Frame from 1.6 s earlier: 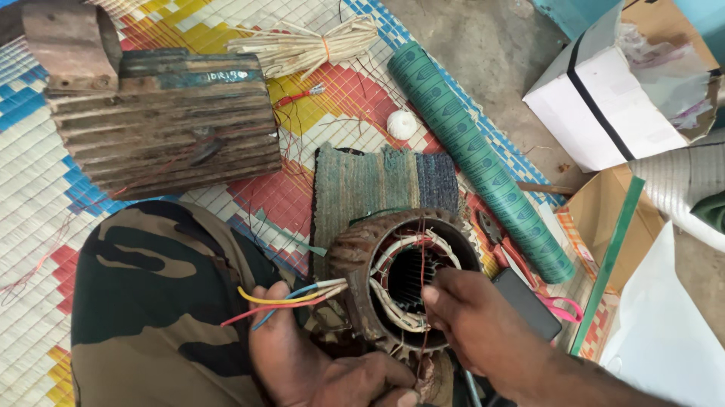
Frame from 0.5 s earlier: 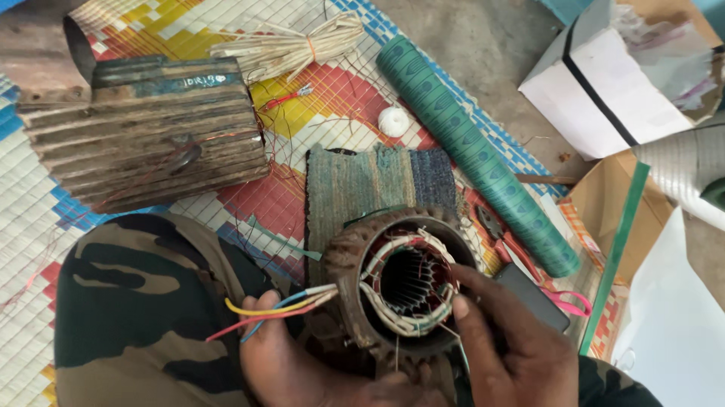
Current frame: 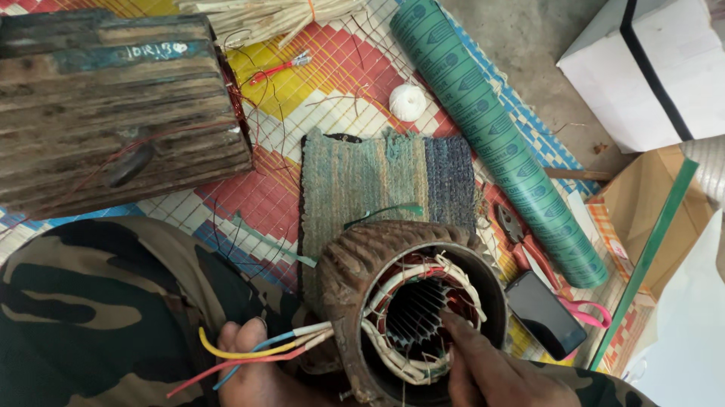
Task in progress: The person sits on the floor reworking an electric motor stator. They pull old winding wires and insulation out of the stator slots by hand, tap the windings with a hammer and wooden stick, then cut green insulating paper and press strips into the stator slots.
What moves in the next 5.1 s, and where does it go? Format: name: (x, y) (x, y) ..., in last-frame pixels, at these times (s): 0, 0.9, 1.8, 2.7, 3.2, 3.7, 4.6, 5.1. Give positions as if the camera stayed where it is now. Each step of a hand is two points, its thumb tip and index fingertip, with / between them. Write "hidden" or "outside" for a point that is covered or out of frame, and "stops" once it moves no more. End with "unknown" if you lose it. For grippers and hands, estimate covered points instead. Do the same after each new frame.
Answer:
white binding thread: (403, 387) (402, 401) (403, 405) outside (398, 402) (398, 398) (394, 391) (411, 404)
left hand: (297, 310)/(290, 303) (263, 344)/(245, 331) outside outside outside outside (389, 373)/(394, 375) (295, 346)/(397, 364)
right hand: (460, 354)/(455, 313) (461, 356)/(457, 311) (455, 395)/(437, 324) (433, 334)/(429, 327) (432, 347)/(430, 340) (414, 333)/(412, 325) (413, 326)/(400, 312) (436, 366)/(447, 348)

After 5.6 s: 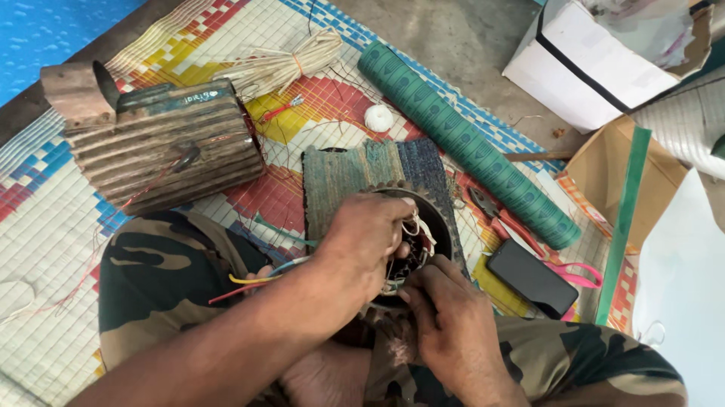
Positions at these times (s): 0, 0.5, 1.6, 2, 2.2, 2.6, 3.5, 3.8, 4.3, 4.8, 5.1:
white binding thread: hidden hidden (390, 244) (404, 285) (418, 306) (452, 304) (421, 301) stops
left hand: (410, 201)/(395, 218) (417, 212)/(417, 216) (377, 286)/(374, 221) (378, 288)/(370, 232) (380, 289)/(369, 233) (380, 287)/(391, 271) (385, 295)/(378, 287) (383, 293)/(377, 286) (375, 287)/(369, 281) (382, 293)/(377, 285) (395, 295)/(405, 277)
right hand: (408, 291)/(417, 285) (398, 290)/(406, 277) (397, 272)/(400, 272) (440, 293)/(438, 277) (553, 344)/(551, 300) outside (447, 309)/(439, 292) (427, 325)/(429, 327) (433, 261)/(412, 286) (462, 285)/(441, 327) (502, 314)/(465, 336)

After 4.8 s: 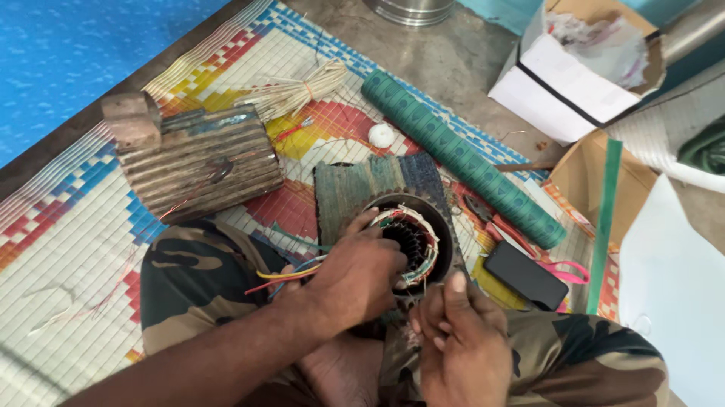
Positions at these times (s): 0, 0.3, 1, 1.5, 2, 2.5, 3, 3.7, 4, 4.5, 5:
white binding thread: (424, 287) (425, 288) (430, 263) (433, 245) (424, 241) (417, 226) (423, 215) (414, 226) (412, 231) (407, 277) (412, 269)
left hand: (394, 286)/(389, 280) (406, 286)/(414, 271) (419, 261)/(421, 256) (422, 273)/(422, 264) (414, 260)/(412, 251) (413, 255)/(406, 250) (424, 265)/(417, 249) (408, 281)/(406, 269) (409, 273)/(408, 266) (396, 251)/(390, 243) (398, 253)/(390, 245)
right hand: (464, 272)/(447, 309) (499, 297)/(469, 317) (491, 276)/(463, 305) (454, 202)/(441, 225) (438, 210)/(434, 209) (414, 265)/(413, 261) (414, 265)/(416, 270) (444, 257)/(440, 259) (403, 284)/(421, 282) (420, 300)/(425, 302) (414, 266)/(412, 280)

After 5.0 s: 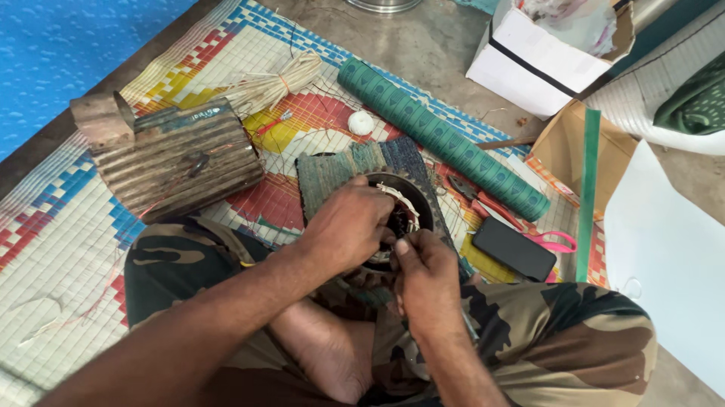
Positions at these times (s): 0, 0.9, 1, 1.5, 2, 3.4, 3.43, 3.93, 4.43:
white binding thread: (398, 247) (406, 232) (410, 225) (398, 234) (409, 228) (399, 254) (399, 253) (412, 213) (333, 208)
left hand: (383, 232)/(374, 225) (401, 212)/(414, 195) (388, 214)/(400, 198) (379, 255)/(375, 248) (390, 246)/(391, 234) (376, 226)/(385, 210) (375, 226)/(386, 211) (386, 242)/(383, 233) (297, 186)/(294, 178)
right hand: (399, 244)/(398, 258) (395, 246)/(396, 248) (397, 246)/(396, 250) (399, 243)/(398, 245) (404, 243)/(402, 242) (400, 276)/(407, 266) (400, 274)/(407, 265) (492, 196)/(492, 196) (537, 251)/(533, 236)

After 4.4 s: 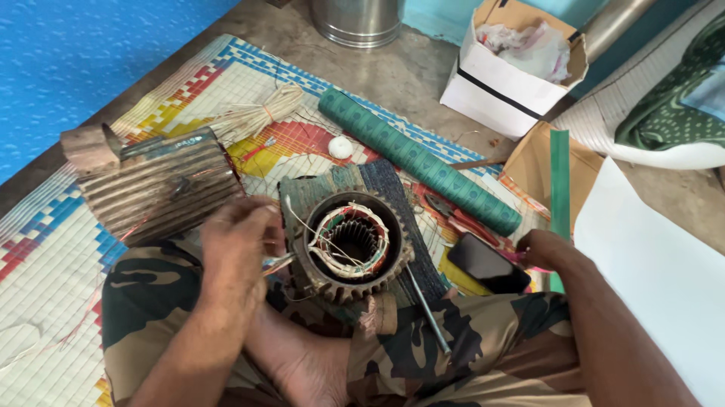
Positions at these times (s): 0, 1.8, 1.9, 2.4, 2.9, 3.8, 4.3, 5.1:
pink-handled scissors: hidden (558, 373) (488, 383) (363, 321) (359, 311) (447, 238) (403, 234) (403, 234)
wooden stick: (476, 164) (476, 164) (476, 164) (476, 164) (476, 164) (476, 164) (462, 164) (487, 149)
white binding thread: (308, 228) (295, 222) (293, 221) (300, 224) (303, 225) hidden hidden hidden
left hand: (273, 208)/(271, 201) (344, 264)/(343, 259) (344, 261)/(342, 258) (348, 266)/(346, 263) (347, 268)/(347, 265) (313, 120)/(313, 76) (339, 235)/(325, 191) (338, 222)/(327, 187)
right hand: (515, 265)/(510, 251) outside outside (400, 346)/(357, 369) (392, 331)/(354, 358) (449, 270)/(447, 262) (460, 170)/(456, 162) (485, 142)/(483, 139)

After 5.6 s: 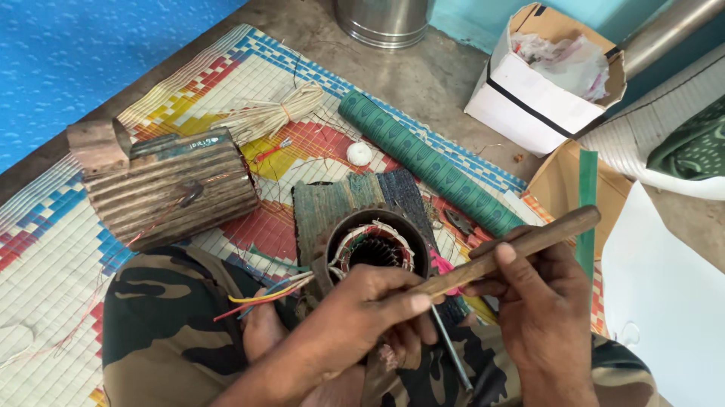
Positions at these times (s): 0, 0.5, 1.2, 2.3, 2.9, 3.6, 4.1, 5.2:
motor stator with windings: (376, 251) (376, 264) (378, 268) (378, 265) (380, 263) (378, 266) (377, 264) (375, 257)
wooden stick: (504, 254) (546, 259) (419, 282) (409, 316) (398, 319) (431, 284) (451, 271) (439, 193)
left hand: (427, 294)/(437, 306) (373, 240)/(357, 234) (361, 246)/(359, 214) (359, 241)/(365, 222) (361, 240)/(365, 218) (359, 243)/(361, 219) (360, 244)/(360, 216) (359, 256)/(354, 200)
right hand: (505, 252)/(505, 240) (655, 263)/(555, 261) (484, 317)/(461, 346) (471, 336)/(445, 364) (457, 315)/(428, 347) (487, 329)/(473, 346) (506, 252)/(496, 298) (529, 196)/(492, 224)

